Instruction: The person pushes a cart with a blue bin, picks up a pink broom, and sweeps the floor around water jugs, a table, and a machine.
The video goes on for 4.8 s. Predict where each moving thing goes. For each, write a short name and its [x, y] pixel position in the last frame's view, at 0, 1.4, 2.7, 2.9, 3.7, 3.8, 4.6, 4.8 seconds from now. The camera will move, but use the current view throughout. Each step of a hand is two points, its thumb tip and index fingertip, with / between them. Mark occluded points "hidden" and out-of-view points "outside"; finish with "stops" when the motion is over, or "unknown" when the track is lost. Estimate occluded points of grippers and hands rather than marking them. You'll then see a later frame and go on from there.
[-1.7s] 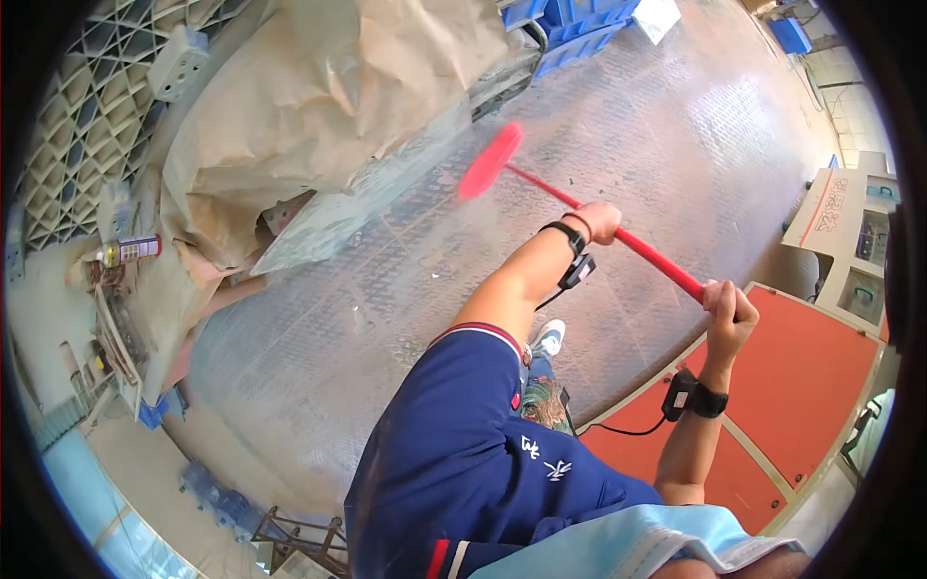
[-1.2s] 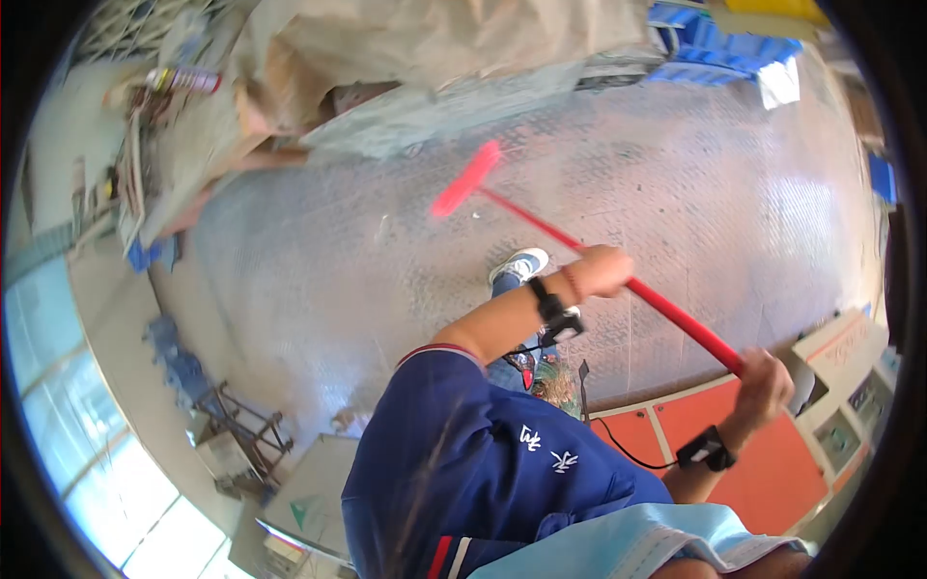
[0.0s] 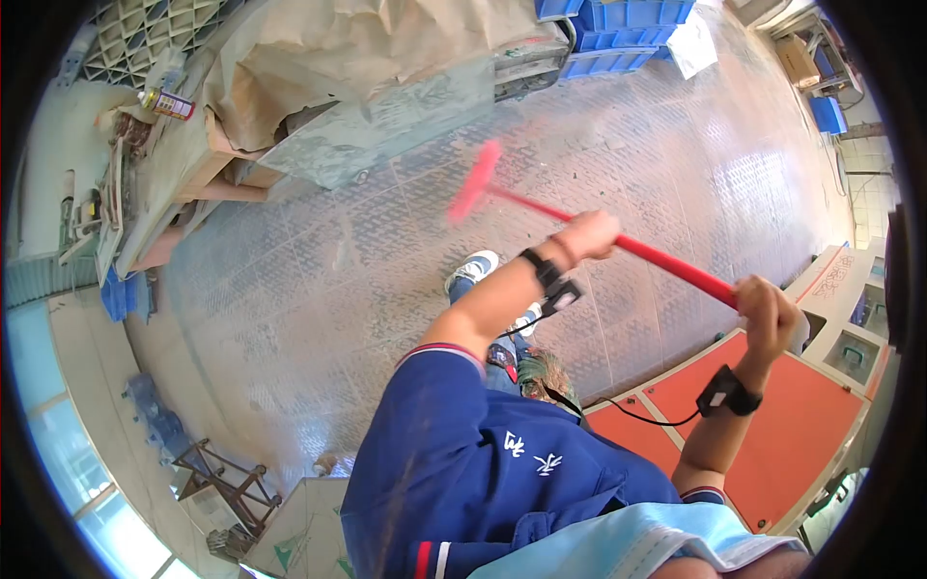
pink broom with red handle: [558, 216] [587, 135] [672, 134] [633, 138] [718, 79] [718, 82] [754, 98] [705, 105]
left hand: [601, 245]/[600, 239] [600, 173]/[595, 171] [661, 158]/[659, 158] [622, 161]/[621, 160] [722, 114]/[720, 115] [720, 115]/[718, 116] [764, 137]/[762, 137] [704, 149]/[701, 148]
right hand: [759, 286]/[746, 309] [727, 129]/[729, 146] [775, 133]/[778, 149] [732, 132]/[735, 148] [811, 113]/[811, 124] [807, 112]/[806, 122] [849, 160]/[847, 169] [798, 136]/[801, 148]

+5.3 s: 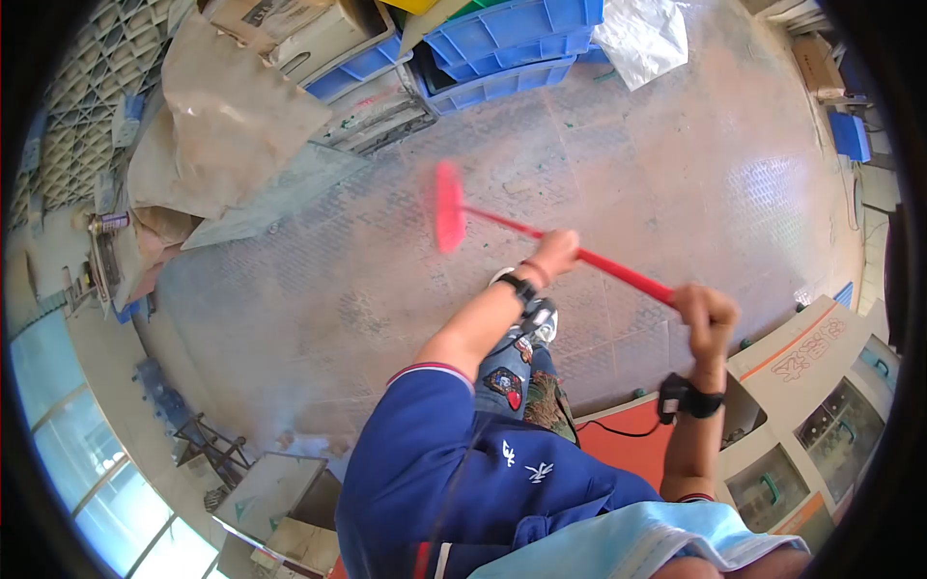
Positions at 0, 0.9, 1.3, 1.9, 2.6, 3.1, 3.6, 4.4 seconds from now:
pink broom with red handle: [530, 233] [390, 408] [476, 362] [441, 428] [519, 290] [742, 187] [666, 143] [804, 135]
left hand: [576, 261]/[568, 249] [432, 384]/[427, 383] [539, 335]/[530, 331] [499, 393]/[493, 390] [580, 254]/[577, 251] [757, 193]/[754, 189] [677, 161]/[672, 160] [812, 162]/[810, 160]
right hand: [686, 292]/[680, 309] [459, 408]/[469, 410] [583, 419]/[592, 429] [551, 426]/[567, 430] [665, 308]/[692, 323] [871, 242]/[868, 262] [785, 140]/[789, 157] unknown

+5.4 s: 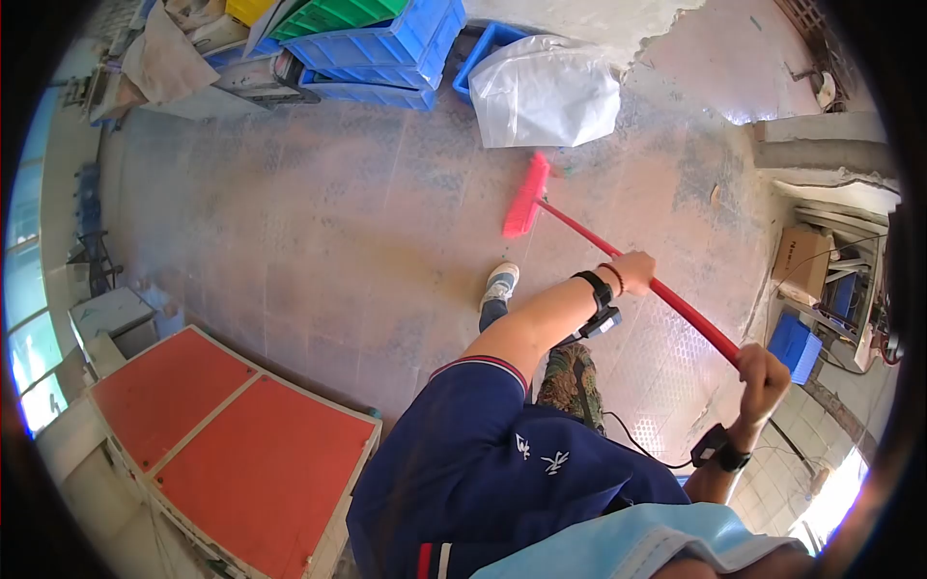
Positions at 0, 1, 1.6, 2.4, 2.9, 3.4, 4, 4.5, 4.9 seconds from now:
pink broom with red handle: [605, 248] [626, 234] [682, 289] [735, 239] [720, 158] [730, 135] [631, 149] [759, 146] [747, 112]
left hand: [640, 285]/[640, 280] [635, 271]/[634, 269] [687, 314]/[685, 311] [737, 256]/[733, 254] [730, 200]/[727, 196] [744, 184]/[739, 180] [644, 188]/[640, 189] [760, 179]/[755, 177] [739, 140]/[736, 140]
right hand: [761, 350]/[748, 375] [743, 331]/[736, 350] [800, 352]/[795, 369] [828, 308]/[823, 324] [844, 252]/[839, 274] [865, 232]/[859, 250] [756, 170]/[759, 187] [856, 175]/[858, 188] [825, 143]/[828, 155]

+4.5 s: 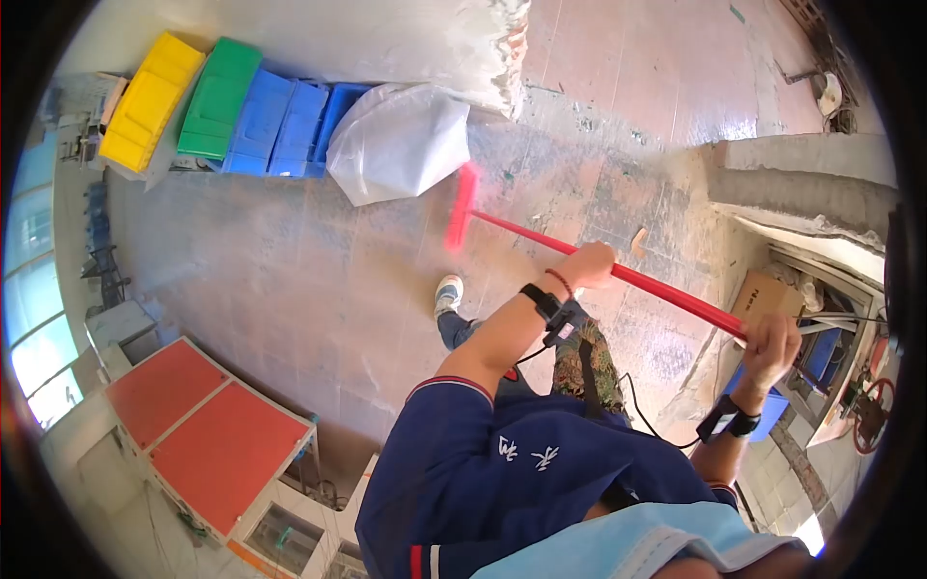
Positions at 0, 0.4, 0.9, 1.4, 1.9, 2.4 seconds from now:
pink broom with red handle: [559, 246] [582, 178] [694, 215] [499, 293] [657, 280] [493, 446]
left hand: [602, 272]/[597, 267] [604, 203]/[602, 202] [707, 253]/[705, 252] [521, 294]/[516, 291] [700, 278]/[697, 273] [546, 407]/[544, 401]
right hand: [770, 309]/[760, 338] [743, 218]/[741, 241] [841, 319]/[830, 340] [622, 300]/[631, 308] [813, 404]/[797, 409] [617, 511]/[601, 503]

